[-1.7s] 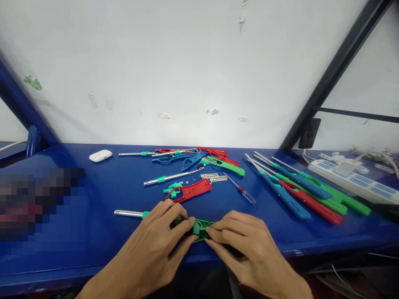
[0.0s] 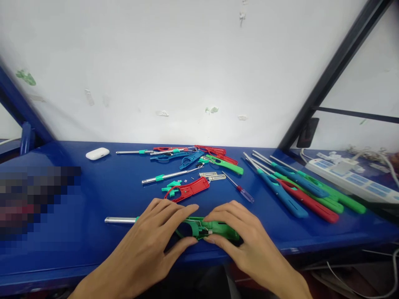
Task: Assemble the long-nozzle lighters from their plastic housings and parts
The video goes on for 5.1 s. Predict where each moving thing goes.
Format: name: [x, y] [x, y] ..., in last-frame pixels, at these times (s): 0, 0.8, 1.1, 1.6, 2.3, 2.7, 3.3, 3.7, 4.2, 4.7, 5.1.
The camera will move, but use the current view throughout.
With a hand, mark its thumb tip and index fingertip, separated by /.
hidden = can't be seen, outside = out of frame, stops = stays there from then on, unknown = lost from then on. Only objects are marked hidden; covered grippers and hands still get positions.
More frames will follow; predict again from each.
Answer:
left hand: [193, 235]/[198, 211] [169, 219]/[173, 219] [168, 220]/[169, 217] [168, 218]/[174, 220] [173, 217]/[175, 222] [172, 220]/[170, 228] [166, 216]/[169, 228] [173, 218]/[182, 221] [168, 219]/[176, 238] [152, 237]/[176, 229] [169, 223]/[177, 228]

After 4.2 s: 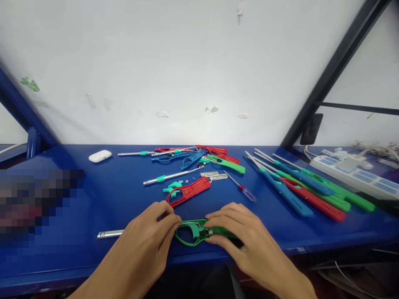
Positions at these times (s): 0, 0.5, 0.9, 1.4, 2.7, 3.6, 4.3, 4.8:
left hand: [170, 220]/[178, 238] [154, 237]/[178, 229] [171, 223]/[179, 228] [174, 223]/[181, 227] [177, 226]/[187, 236] [177, 224]/[189, 230] [168, 227]/[186, 233] [168, 226]/[188, 230]
right hand: [209, 237]/[203, 232] [209, 237]/[203, 232] [208, 236]/[204, 231] [210, 237]/[191, 231] [203, 219]/[194, 216] [212, 223]/[199, 228] [211, 223]/[202, 229] [215, 221]/[200, 227]

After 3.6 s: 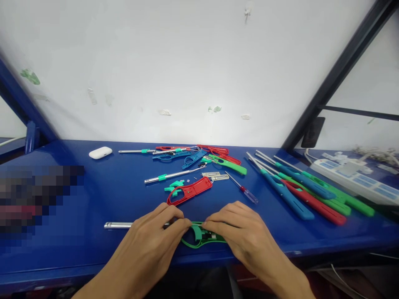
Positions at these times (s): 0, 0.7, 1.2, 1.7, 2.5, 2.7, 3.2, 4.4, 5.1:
clear lighter gas tank: [220, 178] [220, 178] [220, 178] [220, 178] [216, 179] [225, 173] [215, 169] [193, 193] [192, 191]
left hand: [179, 224]/[191, 230] [169, 227]/[187, 233] [169, 226]/[190, 230] [174, 223]/[194, 225] unknown
right hand: [214, 223]/[201, 228] [212, 223]/[203, 230] [217, 221]/[202, 228] [214, 221]/[201, 218] [219, 178]/[217, 180] [226, 173]/[222, 175] [216, 172]/[212, 169] [186, 198]/[182, 193] [186, 195]/[180, 193]

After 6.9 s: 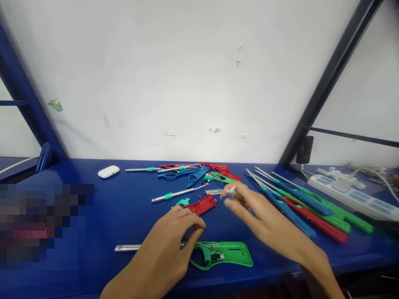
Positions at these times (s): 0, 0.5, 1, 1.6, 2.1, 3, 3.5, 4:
open green lighter housing with metal nozzle: [208, 253] [213, 250] stops
clear lighter gas tank: [236, 194] [229, 228] [228, 225] [230, 228] [228, 226] [231, 226] [231, 227] [228, 229]
left hand: [201, 227]/[205, 235] [212, 241]/[217, 246] [208, 234]/[213, 242] [209, 231]/[215, 241] [209, 233]/[217, 242] [209, 231]/[215, 238] stops
right hand: [225, 203]/[224, 207] [225, 233]/[228, 243] [220, 229]/[223, 238] [222, 234]/[225, 238] [220, 234]/[219, 240] [221, 228]/[224, 236] [220, 228]/[222, 237] [218, 236]/[215, 228]

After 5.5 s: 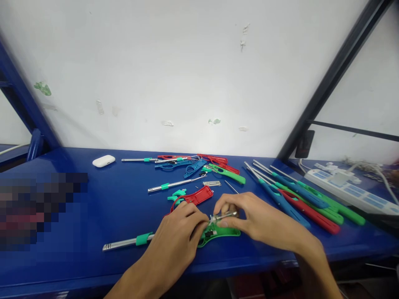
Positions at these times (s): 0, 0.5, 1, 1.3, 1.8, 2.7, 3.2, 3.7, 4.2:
clear lighter gas tank: [225, 216] [223, 216] [224, 219] [222, 220] [222, 222] [221, 224] [222, 225] [222, 230] [221, 232]
left hand: [204, 221]/[211, 227] [202, 220]/[208, 229] [200, 218]/[212, 223] [202, 220]/[213, 224] [203, 222]/[213, 229] [203, 227]/[214, 234] [203, 229]/[214, 238] [187, 252]/[198, 233] [187, 244]/[199, 235]
right hand: [217, 222]/[217, 220] [214, 222]/[216, 226] [216, 223]/[217, 223] [216, 225]/[213, 227] [216, 227]/[213, 228] [223, 228]/[211, 230] [223, 228]/[210, 228] [227, 232]/[208, 225] [225, 242]/[210, 229]

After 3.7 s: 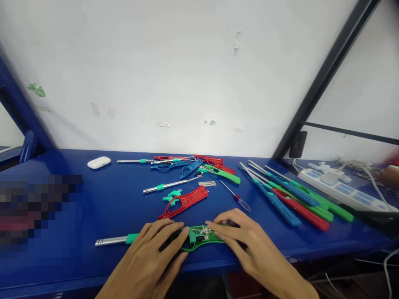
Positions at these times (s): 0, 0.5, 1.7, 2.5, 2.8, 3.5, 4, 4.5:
left hand: [181, 251]/[192, 233] [181, 243]/[193, 234] [185, 250]/[202, 235] [191, 250]/[196, 222] [192, 249]/[192, 219] [192, 250]/[192, 221] [191, 250]/[192, 221] [191, 249]/[192, 228]
right hand: [220, 231]/[202, 225] [219, 241]/[204, 228] [218, 245]/[206, 231] [216, 245]/[210, 230] [216, 246]/[210, 230] [215, 245]/[210, 232] [215, 246]/[210, 235] [231, 231]/[216, 220]

